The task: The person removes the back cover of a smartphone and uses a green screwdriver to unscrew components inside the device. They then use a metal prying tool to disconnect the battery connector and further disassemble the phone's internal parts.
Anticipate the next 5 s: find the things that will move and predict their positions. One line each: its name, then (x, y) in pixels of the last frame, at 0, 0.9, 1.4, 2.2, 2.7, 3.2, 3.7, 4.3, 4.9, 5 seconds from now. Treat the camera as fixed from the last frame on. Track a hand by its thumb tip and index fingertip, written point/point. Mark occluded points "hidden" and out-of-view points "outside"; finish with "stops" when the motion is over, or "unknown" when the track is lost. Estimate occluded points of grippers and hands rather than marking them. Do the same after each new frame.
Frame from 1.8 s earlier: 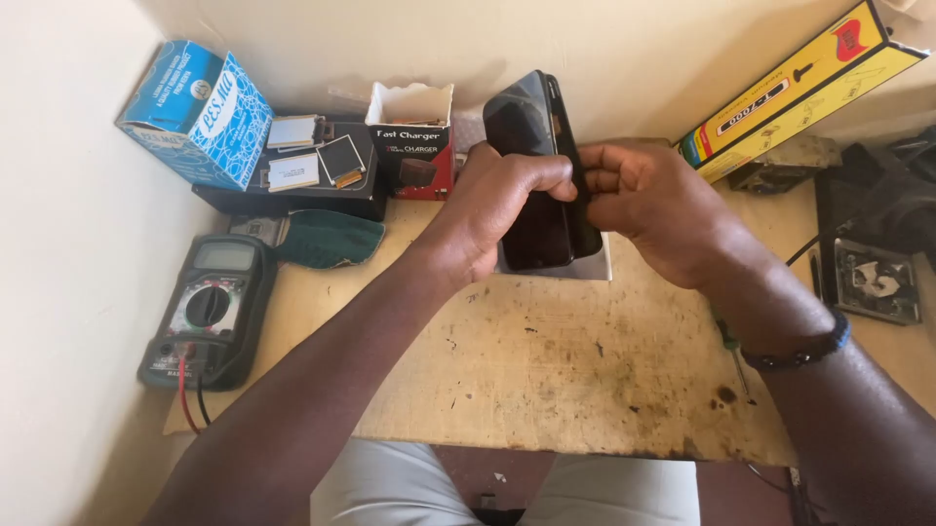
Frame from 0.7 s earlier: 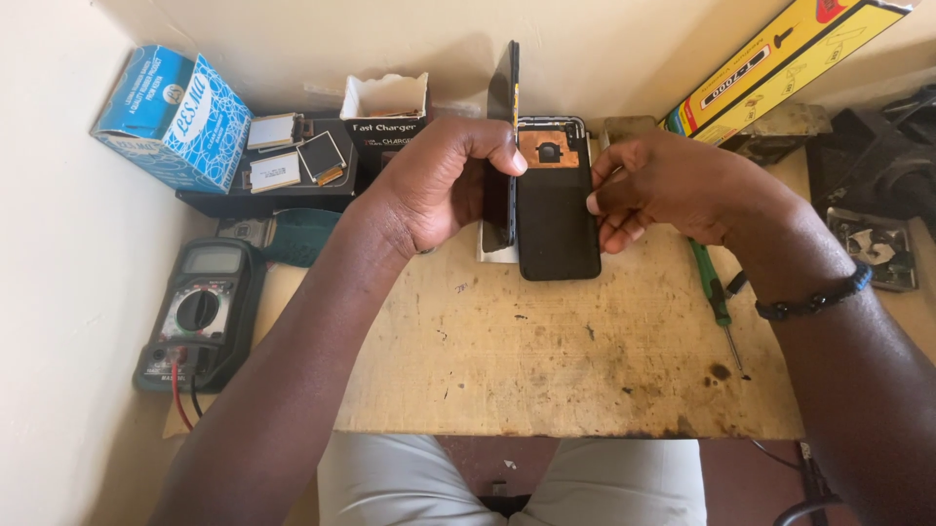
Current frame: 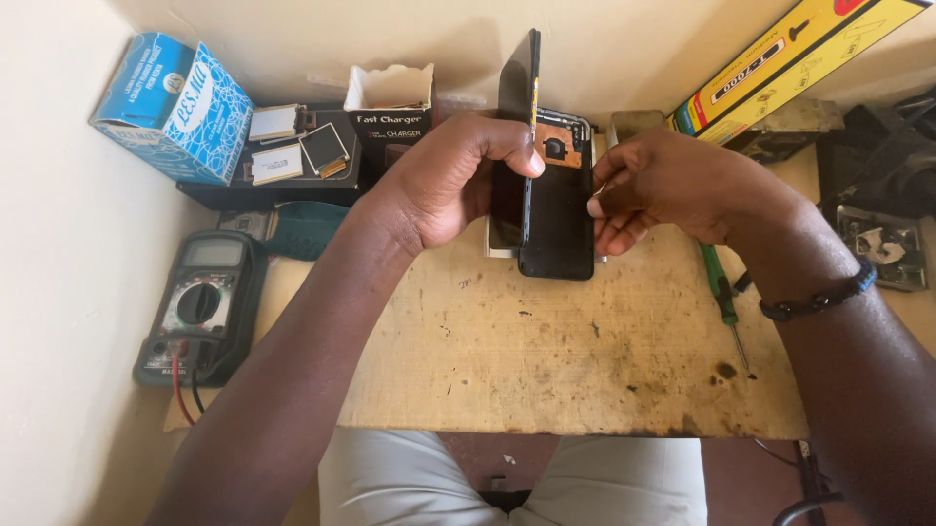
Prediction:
black smartphone body: (515, 143) (515, 139) (508, 140) (506, 137) (504, 148) (505, 146) (505, 134) (509, 112) (491, 107) (489, 109)
left hand: (535, 164)/(570, 145) (532, 161)/(543, 151) (523, 159)/(504, 157) (520, 161)/(510, 153) (527, 183)/(503, 176) (528, 187)/(506, 158) (524, 174)/(505, 144) (494, 139)/(549, 104) (466, 101)/(546, 58) (472, 100)/(540, 61)
right hand: (591, 214)/(587, 221) (602, 196)/(594, 200) (592, 193)/(595, 204) (590, 193)/(598, 194) (566, 209)/(577, 209) (531, 259)/(515, 264) (533, 253)/(515, 253) (581, 175)/(568, 181) (569, 184)/(593, 180) (574, 189)/(584, 179)

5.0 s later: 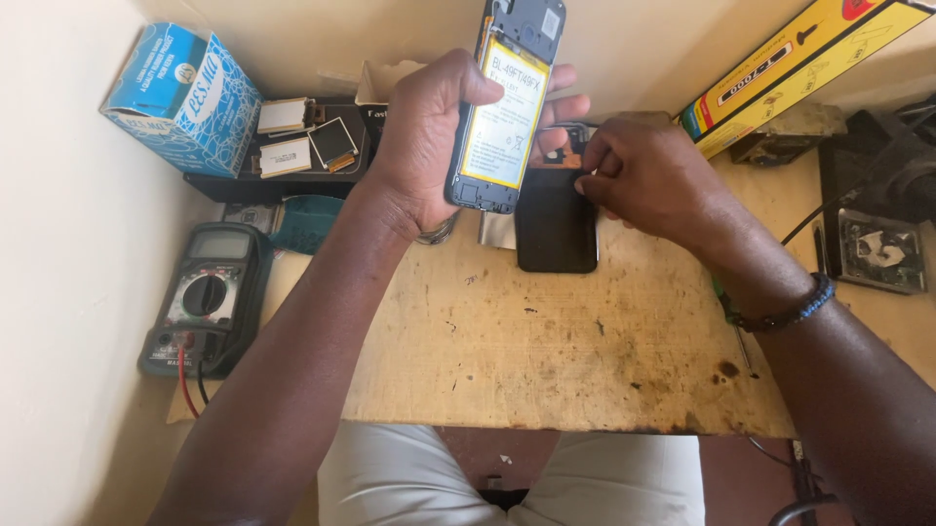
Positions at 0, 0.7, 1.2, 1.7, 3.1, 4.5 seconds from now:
black smartphone body: (506, 102) (509, 153) (497, 177) (505, 152) (494, 108) (512, 113)
black phone back cover: (556, 199) (653, 233) (670, 246) (644, 243) (551, 220) (551, 220)
silver foil pouch: (540, 187) (540, 187) (540, 187) (540, 187) (443, 283) (445, 292)
left hand: (491, 92)/(557, 56) (556, 139)/(554, 155) (549, 167)/(531, 174) (557, 145)/(552, 154) (533, 63)/(553, 79) (539, 62)/(554, 79)
right hand: (584, 185)/(594, 175) (681, 198)/(689, 211) (694, 206)/(715, 226) (683, 207)/(679, 226) (503, 240)/(497, 238) (675, 240)/(727, 251)

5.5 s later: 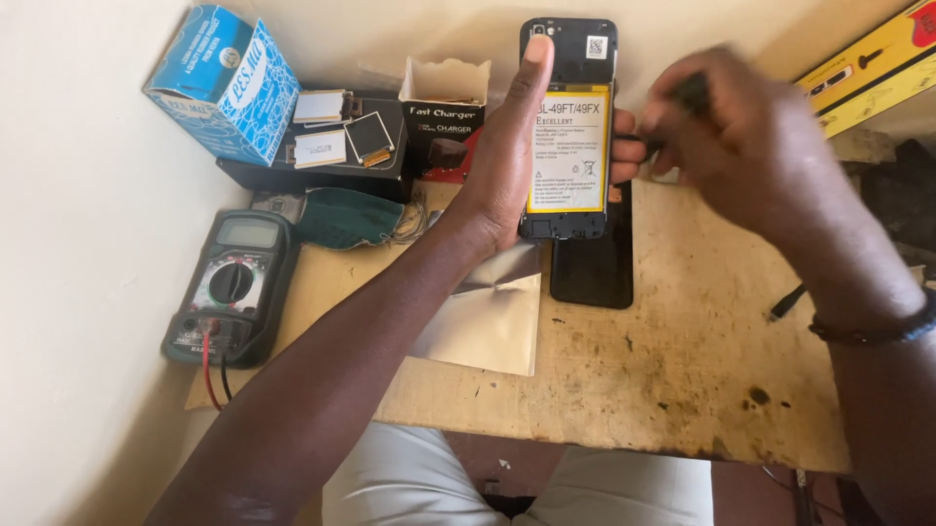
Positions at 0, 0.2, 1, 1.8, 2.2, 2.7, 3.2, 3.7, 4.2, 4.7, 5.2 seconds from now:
black smartphone body: (567, 131) (569, 134) (568, 152) (564, 145) (552, 125) (533, 122) (525, 115) (524, 117) (525, 116) (529, 116) (534, 117)
green screwdriver: (673, 120) (728, 123) (697, 197) (689, 183) (720, 152) (694, 152) (685, 140) (680, 142) (682, 141) (681, 134) (693, 139)
left hand: (535, 44)/(625, 105) (557, 48)/(607, 108) (564, 64)/(622, 130) (596, 112)/(615, 99) (581, 79)/(591, 63) (562, 82)/(586, 81) (555, 72)/(576, 72) (557, 76)/(576, 75) (560, 74)/(575, 78) (563, 73)/(581, 82) (582, 76)/(592, 131)
right hand: (660, 109)/(663, 102) (715, 92)/(778, 37) (670, 170)/(700, 153) (667, 180)/(682, 163) (703, 136)/(733, 129) (674, 145)/(691, 119) (693, 147)/(695, 100) (680, 138)/(695, 113) (674, 120)/(700, 113) (644, 160)/(705, 88) (680, 142)/(712, 107)

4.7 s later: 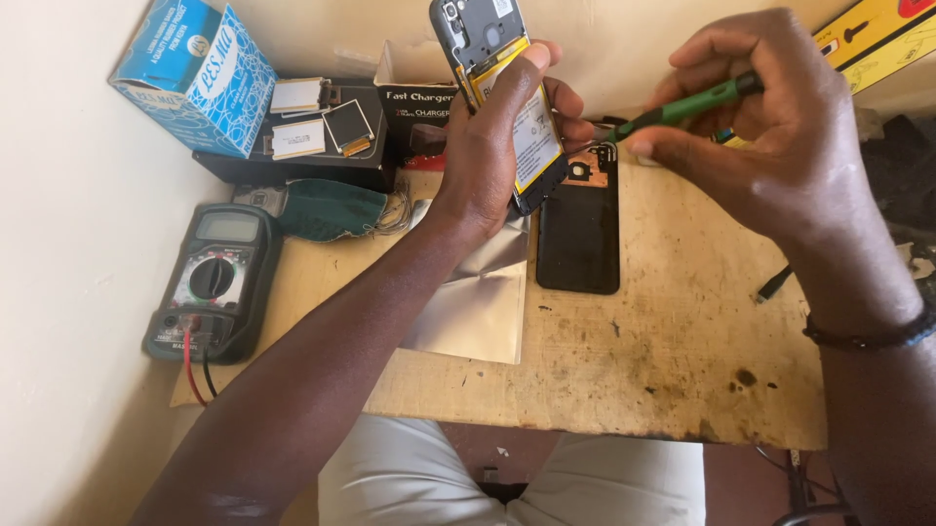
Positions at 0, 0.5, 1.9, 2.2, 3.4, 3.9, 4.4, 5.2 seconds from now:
green screwdriver: (661, 117) (674, 121) (685, 145) (680, 145) (654, 139) stops
left hand: (540, 55)/(560, 65) (558, 58)/(571, 117) (556, 56)/(577, 86) (550, 51)/(572, 79) (523, 33)/(549, 53) (519, 36)/(545, 52) (515, 34)/(542, 51) (530, 37)/(553, 56)
right hand: (626, 145)/(686, 68) (662, 125)/(694, 87) (657, 155)/(698, 122) (651, 154)/(690, 123) (651, 141)/(648, 109) (628, 144)/(649, 75) (694, 144)/(667, 106) (638, 130)/(669, 103)

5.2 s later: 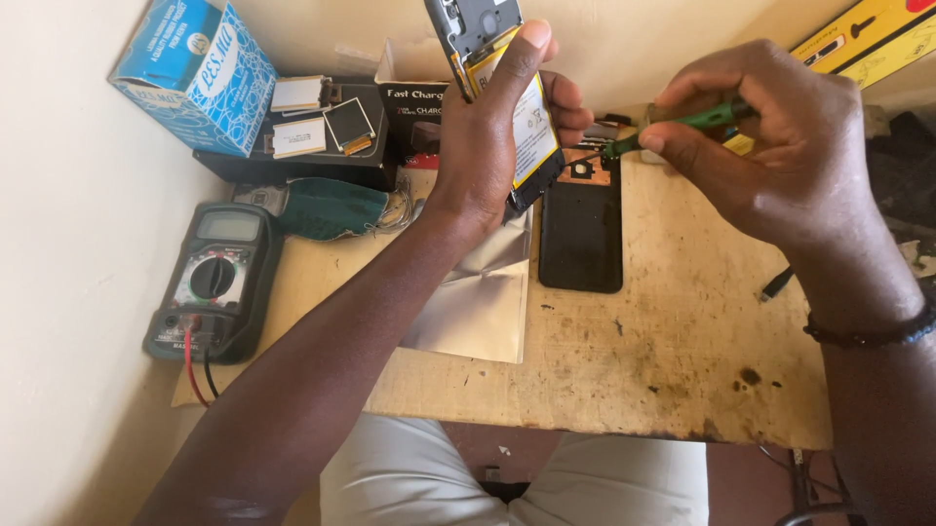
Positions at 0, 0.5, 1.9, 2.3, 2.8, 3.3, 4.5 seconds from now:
right hand: (642, 127)/(674, 100) (658, 142)/(684, 108) (656, 136)/(683, 101) (666, 133)/(691, 100) (662, 138)/(690, 104) (649, 135)/(691, 106) (649, 129)/(660, 120)

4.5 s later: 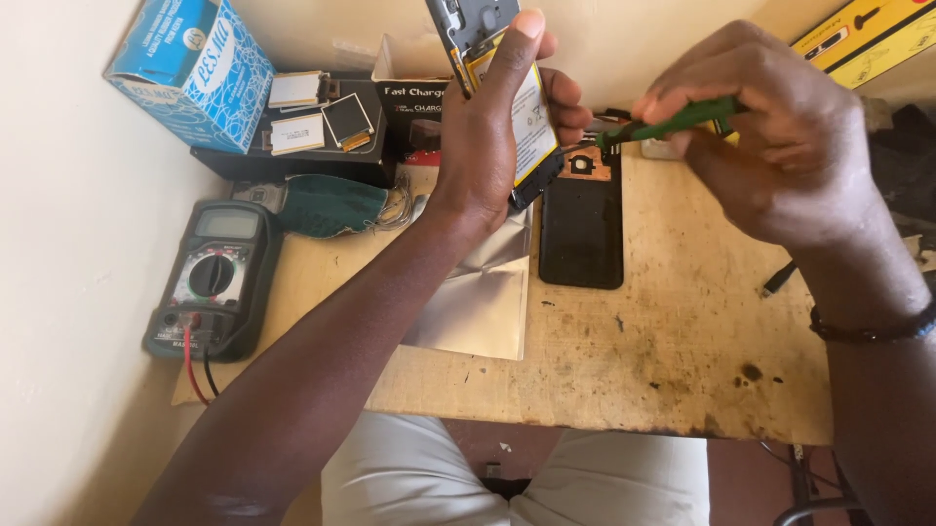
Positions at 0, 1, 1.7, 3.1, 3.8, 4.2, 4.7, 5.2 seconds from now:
black smartphone body: (506, 88) (506, 90) (518, 93) (528, 109) (511, 95) (501, 93) stops
green screwdriver: (654, 127) (653, 122) (686, 127) (684, 152) (667, 147) (653, 153) (658, 146) (652, 143)
left hand: (527, 26)/(554, 49) (532, 25)/(558, 52) (556, 32)/(574, 64) (560, 46)/(586, 86) (531, 34)/(566, 65) (515, 27)/(548, 55) stops
right hand: (651, 124)/(661, 114) (625, 141)/(675, 69) (695, 126)/(701, 123) (684, 152)/(715, 137) (645, 155)/(664, 134) (654, 166)/(651, 129) (655, 123)/(653, 117) (628, 173)/(647, 99)

